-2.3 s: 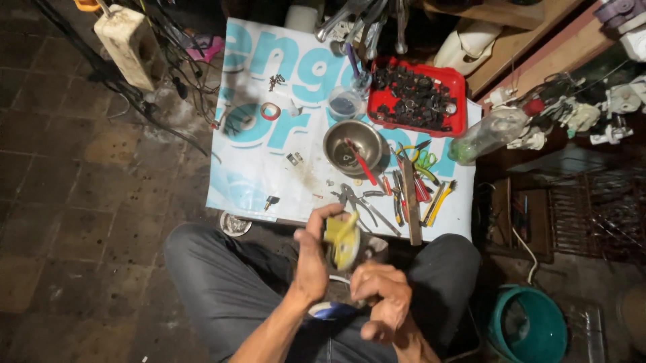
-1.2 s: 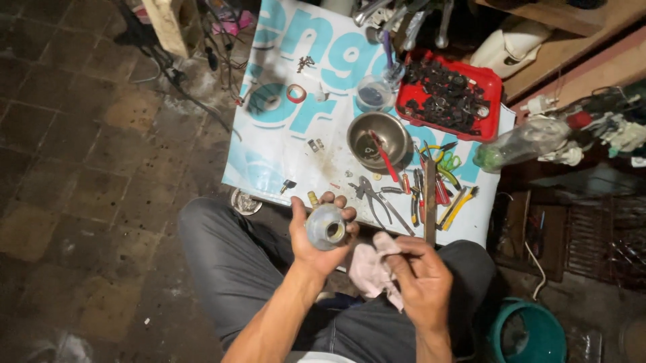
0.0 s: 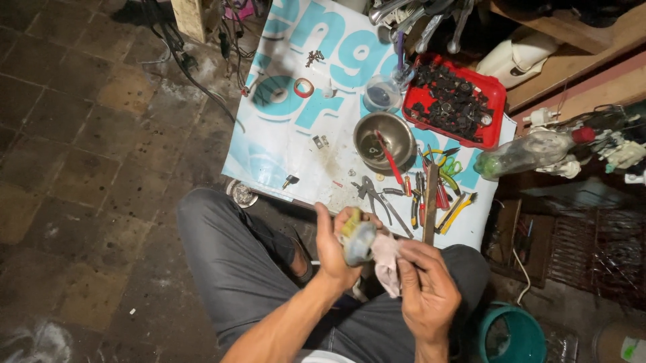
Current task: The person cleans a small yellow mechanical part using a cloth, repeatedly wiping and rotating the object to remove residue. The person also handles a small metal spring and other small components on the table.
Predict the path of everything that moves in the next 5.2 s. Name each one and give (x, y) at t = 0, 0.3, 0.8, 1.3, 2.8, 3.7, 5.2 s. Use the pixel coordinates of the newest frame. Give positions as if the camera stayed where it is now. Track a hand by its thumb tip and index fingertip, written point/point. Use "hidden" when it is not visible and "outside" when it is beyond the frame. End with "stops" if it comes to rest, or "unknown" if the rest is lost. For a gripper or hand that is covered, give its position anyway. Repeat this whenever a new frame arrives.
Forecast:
yellow and grey metal regulator part: (357, 240) (358, 246) (361, 248) (358, 244) (363, 238) (366, 237) (344, 278)
pale pink cloth: (387, 262) (384, 259) (381, 263) (378, 272) (383, 264) (374, 267) (377, 256)
left hand: (317, 204)/(359, 221) (315, 243)/(357, 220) (332, 270)/(350, 215) (348, 273)/(360, 221) (351, 246)/(356, 231) (343, 230)/(352, 228) (357, 266)/(358, 261)
right hand: (403, 262)/(401, 251) (386, 269)/(387, 246) (398, 272)/(386, 256) (380, 265)/(362, 261) (373, 254)/(378, 252) (380, 264)/(366, 252) (400, 242)/(405, 233)

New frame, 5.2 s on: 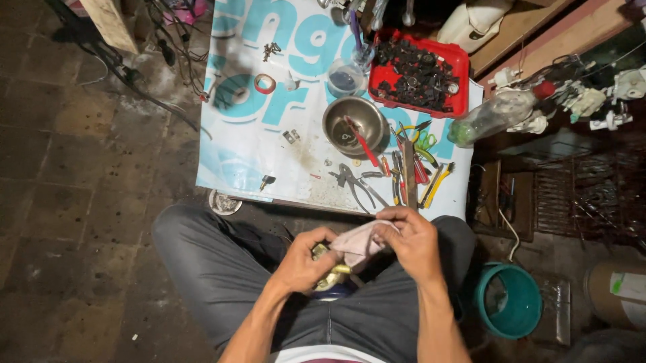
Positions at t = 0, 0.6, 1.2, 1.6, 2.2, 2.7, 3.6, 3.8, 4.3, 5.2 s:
yellow and grey metal regulator part: (329, 270) (303, 261) (317, 259) (312, 257) (330, 267) (324, 263) (326, 275) (333, 287) (333, 293) (331, 285)
pale pink cloth: (358, 243) (333, 234) (334, 220) (355, 237) (367, 241) (347, 220) (370, 254) (362, 247) (355, 245) (353, 254)
small tool with spring-like ribbed handle: (372, 174) hidden hidden hidden (412, 222) (406, 238) (391, 270) hidden hidden hidden
left hand: (340, 256)/(341, 251) (310, 229)/(316, 221) (323, 229)/(319, 233) (323, 237)/(312, 224) (345, 240)/(346, 243) (339, 233)/(340, 235) (298, 290)/(326, 225) (306, 303)/(337, 239) (327, 281)/(343, 249) (304, 287)/(332, 247)
right hand: (379, 224)/(383, 215) (371, 182)/(371, 174) (348, 238)/(353, 232) (373, 230)/(378, 245) (395, 225)/(404, 204) (350, 249)/(361, 223) (375, 272)/(381, 267) (358, 284)/(364, 281) (362, 286)/(360, 289) (360, 286)/(357, 282)

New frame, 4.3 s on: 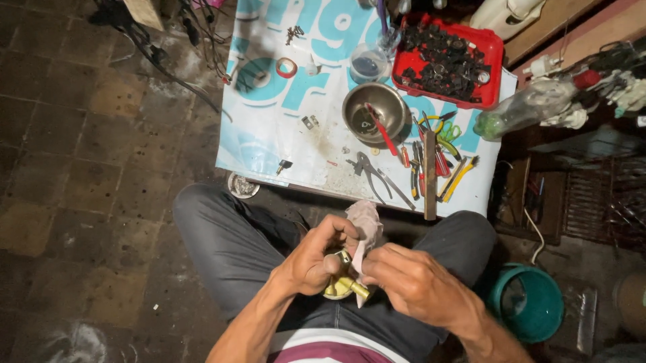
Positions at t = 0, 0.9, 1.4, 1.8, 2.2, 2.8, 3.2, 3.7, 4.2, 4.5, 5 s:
yellow and grey metal regulator part: (340, 277) (338, 270) (341, 273) (337, 270) (342, 269) (346, 266) (337, 247) (325, 229) (324, 226) (325, 230) (321, 226)
pale pink cloth: (365, 232) (362, 240) (364, 238) (364, 255) (368, 244) (364, 245) (378, 234) (390, 276) (346, 276) (341, 269) (336, 280)
left hand: (334, 265)/(353, 236) (311, 269)/(341, 232) (326, 265)/(347, 237) (309, 269)/(341, 232) (317, 262)/(342, 232) (333, 263)/(351, 229) (303, 236)/(340, 197) (285, 212)/(327, 194) (296, 235)/(325, 209) (305, 236)/(325, 214) (300, 233)/(318, 211)
right hand: (369, 273)/(367, 276) (368, 272)/(364, 268) (368, 270)/(366, 267) (389, 267)/(383, 259) (390, 260)/(386, 253) (374, 268)/(373, 266) (417, 246)/(412, 236) (406, 238)/(405, 231) (355, 249)/(364, 242) (351, 237)/(358, 237) (347, 248)/(353, 247)

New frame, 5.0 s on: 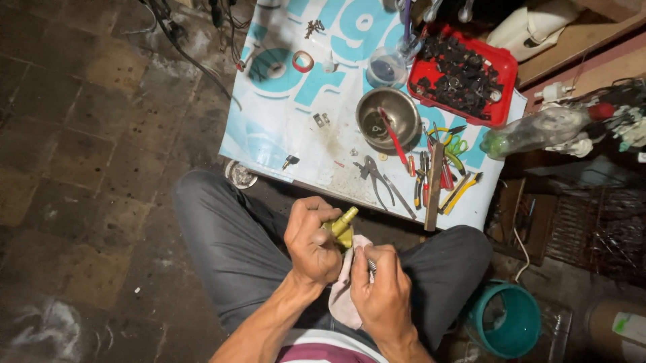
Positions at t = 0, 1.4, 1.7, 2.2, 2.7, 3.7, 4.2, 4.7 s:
yellow and grey metal regulator part: (341, 230) (338, 259) (341, 258) (347, 270) (348, 264) (354, 269) (350, 272) (358, 260)
pale pink cloth: (346, 285) (392, 288) (379, 293) (374, 309) (379, 304) (385, 311) (378, 311) (372, 303)
small tool with spring-like ribbed handle: (371, 265) (416, 256) (409, 265) (395, 270) (405, 267) (409, 272) (402, 274) (401, 273)
left hand: (322, 236)/(336, 214) (328, 201)/(351, 244) (340, 200)/(361, 245) (356, 212)/(356, 256) (354, 205)/(356, 249) (355, 205)/(360, 255) (362, 214)/(356, 258) (351, 209)/(350, 245)
right hand: (359, 254)/(365, 253) (391, 250)/(401, 251) (385, 262)/(397, 260) (370, 272)/(384, 267) (385, 265)/(384, 259) (392, 271)/(389, 268) (381, 274)/(380, 271) (382, 263)/(378, 263)

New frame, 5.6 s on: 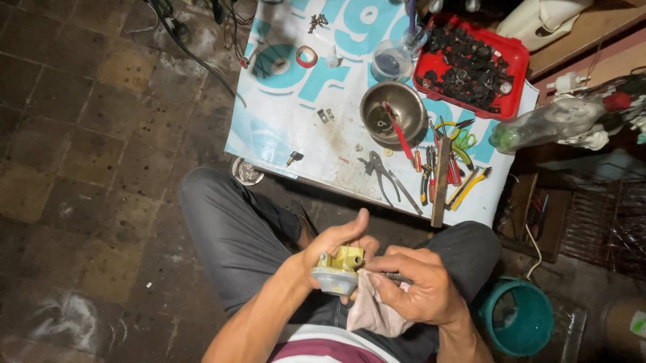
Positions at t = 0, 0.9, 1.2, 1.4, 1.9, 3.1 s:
yellow and grey metal regulator part: (339, 270) (345, 282) (348, 294) (351, 282) (354, 260) (338, 264)
pale pink cloth: (373, 311) (368, 326) (357, 330) (361, 314) (373, 304) (401, 260)
small tool with spring-like ribbed handle: (396, 276) (394, 294) (389, 308) (398, 296) (407, 280) hidden
left hand: (364, 215)/(365, 262) (374, 221)/(350, 267) (384, 238)/(343, 267) (365, 222)/(369, 269) (341, 207)/(368, 242) (298, 237)/(335, 225)
right hand: (373, 277)/(368, 266) (376, 294)/(376, 287) (373, 309)/(375, 295) (381, 301)/(379, 271) (380, 286)/(382, 266) (428, 228)/(427, 225)

